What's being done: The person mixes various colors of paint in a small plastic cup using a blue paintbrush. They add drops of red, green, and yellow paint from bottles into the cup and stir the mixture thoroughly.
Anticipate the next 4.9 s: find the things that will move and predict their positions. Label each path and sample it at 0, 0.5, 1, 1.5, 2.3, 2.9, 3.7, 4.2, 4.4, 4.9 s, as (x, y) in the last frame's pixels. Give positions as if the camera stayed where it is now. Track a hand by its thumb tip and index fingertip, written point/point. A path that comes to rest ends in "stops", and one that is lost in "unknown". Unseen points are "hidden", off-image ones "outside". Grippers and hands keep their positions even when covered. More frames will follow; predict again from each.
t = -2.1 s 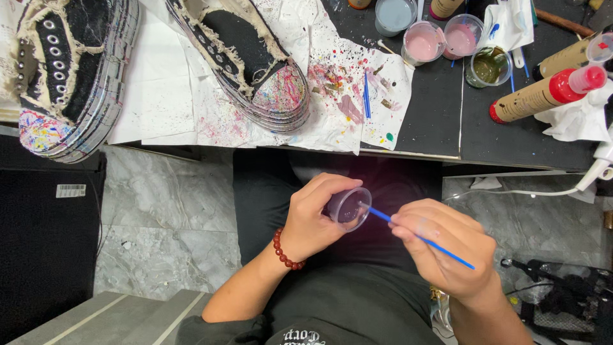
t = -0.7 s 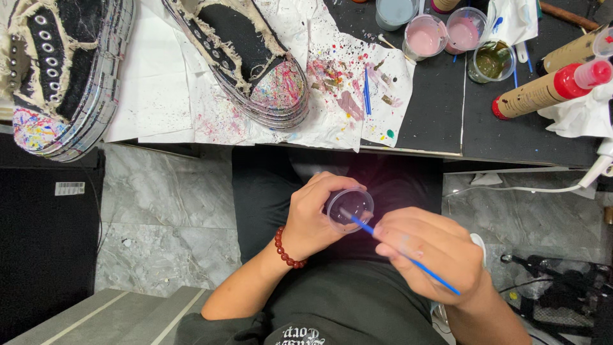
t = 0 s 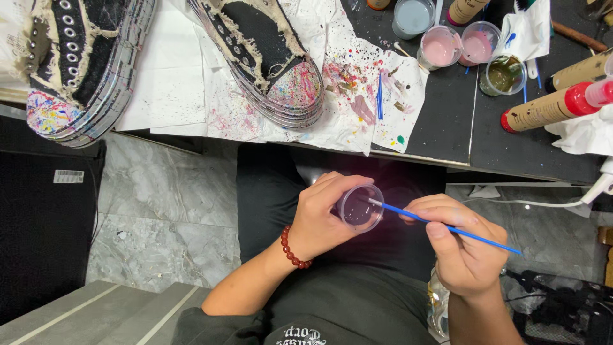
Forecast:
clear plastic cup of dark paint: (360, 209) (360, 205) (367, 196) (392, 172) (453, 116) stops
blue paintbrush: (443, 226) (449, 227) (473, 228) (545, 41) outside outside outside outside outside outside
left hand: (377, 214)/(368, 181) (378, 215)/(368, 177) (388, 215)/(374, 171) (408, 192)/(383, 147) (443, 142)/(444, 87) (445, 144)/(440, 92) stops
right hand: (431, 221)/(423, 213) (438, 220)/(430, 214) (468, 223)/(456, 214) (544, 26)/(526, 36) outside outside outside outside outside outside

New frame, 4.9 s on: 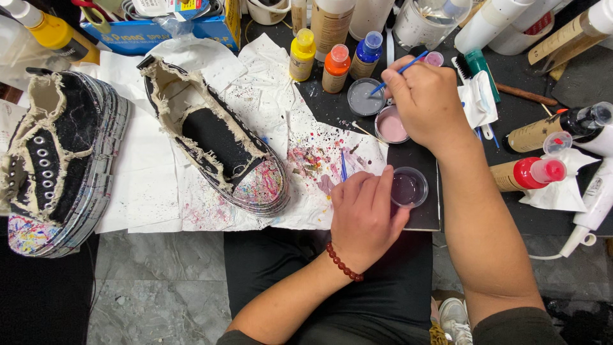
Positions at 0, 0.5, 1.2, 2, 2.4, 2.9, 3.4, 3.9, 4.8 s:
blue paintbrush: (398, 74) (394, 76) (398, 76) (422, 68) (406, 74) (397, 76) stops
left hand: (404, 208)/(389, 168) (404, 207)/(390, 165) (402, 207)/(385, 160) (408, 223)/(396, 179) (330, 256)/(321, 244) (252, 247)/(238, 240) (192, 224)/(166, 212) (191, 222)/(168, 210) (182, 222)/(167, 207)
right hand: (391, 71)/(392, 80) (387, 73)/(391, 82) (385, 77)/(389, 83) (416, 60)/(414, 72) (394, 76)/(396, 86) (390, 74)/(392, 84) (395, 70)/(399, 83) (392, 70)/(393, 77) (394, 73)/(394, 76)

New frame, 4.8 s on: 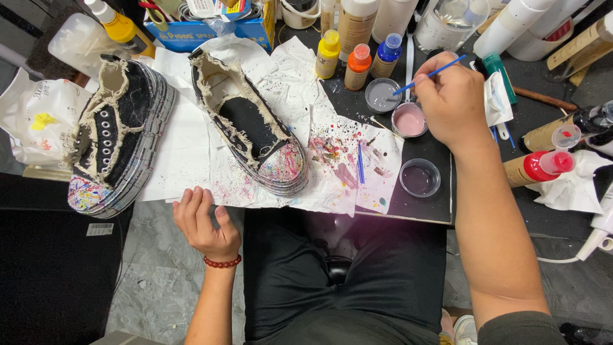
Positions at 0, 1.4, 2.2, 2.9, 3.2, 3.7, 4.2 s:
blue paintbrush: (427, 77) (344, 112) (345, 111) (483, 168) (462, 164) (464, 157) (468, 153)
left hand: (219, 204)/(207, 191) (222, 125)/(220, 119) (215, 130)/(214, 108) (206, 205)/(201, 194) (198, 216)/(193, 207) (202, 218)/(195, 206) (211, 134)/(215, 116)
right hand: (421, 76)/(421, 79) (341, 112)/(343, 119) (344, 112)/(347, 116) (474, 167)/(479, 165) (453, 168)/(460, 165) (456, 159)/(462, 156) (458, 150)/(469, 150)

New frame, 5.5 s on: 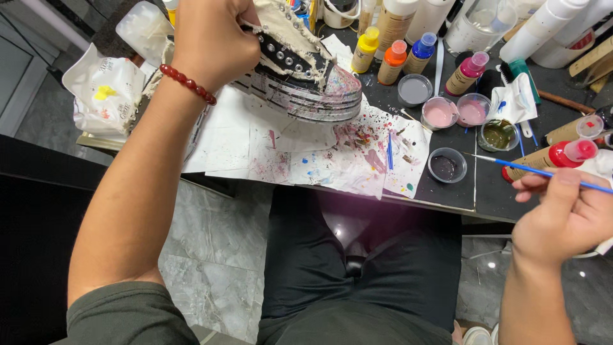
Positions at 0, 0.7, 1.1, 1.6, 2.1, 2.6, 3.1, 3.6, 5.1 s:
blue paintbrush: (546, 173) (438, 215) (431, 229) (382, 229) (347, 211) (304, 199) (297, 188) (317, 209) (332, 178)
frayed black sneaker with paint-splattered toe: (283, 62) (265, 81) (266, 82) (272, 96) (273, 106) (282, 103) stops
left hand: (237, 33)/(248, 26) (250, 54)/(250, 55) (251, 54)/(251, 52) (267, 86)/(271, 72) (262, 120)/(266, 94) (295, 210)/(290, 190) (294, 213)/(285, 202) (314, 225)/(305, 200) (343, 212)/(329, 193)
right hand: (565, 179)/(550, 182) (441, 246)/(438, 211) (431, 241)/(436, 210) (386, 240)/(377, 228) (349, 217)/(349, 209) (307, 207)/(305, 199) (301, 194)/(299, 188) (320, 217)/(318, 210) (337, 189)/(335, 183)

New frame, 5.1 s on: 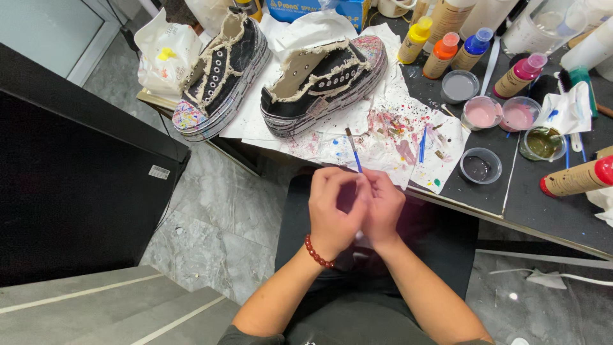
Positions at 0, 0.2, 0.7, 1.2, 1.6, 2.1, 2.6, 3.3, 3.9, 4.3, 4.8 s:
blue paintbrush: (359, 166) (363, 175) (347, 167) (353, 172) (346, 171) (360, 165) (370, 166) (544, 281) outside (584, 186) (596, 182)
red paint bottle with brown label: (579, 178) (579, 178) (579, 178) (579, 178) (579, 178) (579, 178) (579, 178) (579, 178) (583, 173) (457, 128) (477, 137)
left hand: (366, 196)/(356, 174) (366, 185)/(353, 154) (351, 176)/(334, 144) (353, 188)/(338, 156) (352, 183)/(338, 152) (365, 175)/(353, 142) (370, 192)/(365, 179) (443, 224)/(435, 235) outside (475, 134)/(498, 119) (502, 148)/(509, 144)
right hand: (362, 177)/(361, 171) (365, 183)/(365, 177) (351, 172)/(351, 165) (356, 180)/(357, 175) (348, 176)/(350, 169) (363, 174)/(362, 170) (372, 174)/(373, 170) (538, 286)/(539, 277) outside (583, 193)/(576, 188) (594, 191)/(588, 187)

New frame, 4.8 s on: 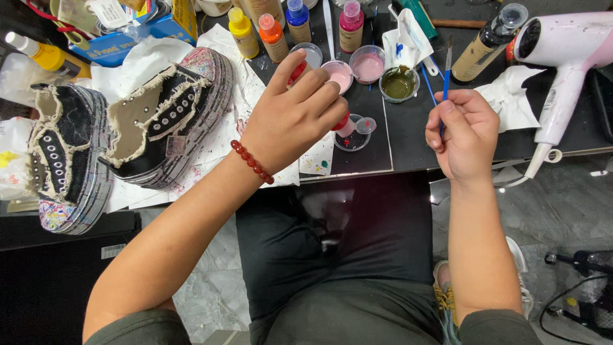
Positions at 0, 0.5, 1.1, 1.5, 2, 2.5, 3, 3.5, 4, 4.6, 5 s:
clear plastic cup of dark paint: (351, 137) (351, 137) (351, 137) (351, 137) (351, 137) (351, 137) (351, 137) (362, 147) (360, 150) stops
blue paintbrush: (445, 93) (446, 97) (445, 96) (444, 97) (446, 98) (559, 131) (529, 203) (399, 135) (394, 135) (396, 141) (389, 149)
red paint bottle with brown label: (321, 101) (320, 97) (323, 101) (319, 103) (322, 90) (449, 97) (442, 108) stops
left hand: (330, 109)/(330, 104) (323, 104)/(333, 98) (328, 111)/(335, 105) (324, 111)/(335, 105) (339, 109)/(324, 68) (459, 119)/(455, 72) (365, 145)/(355, 86) (356, 160)/(346, 120) (351, 158)/(343, 117) (354, 161)/(345, 121) (354, 163)/(344, 122)
right hand: (447, 103)/(442, 100) (446, 105)/(442, 101) (445, 107)/(440, 101) (444, 108)/(440, 103) (448, 109)/(443, 103) (538, 153)/(545, 137) (507, 205)/(499, 188) (385, 128)/(386, 129) (376, 131)/(378, 130) (381, 135)/(382, 133) (377, 140)/(379, 138)

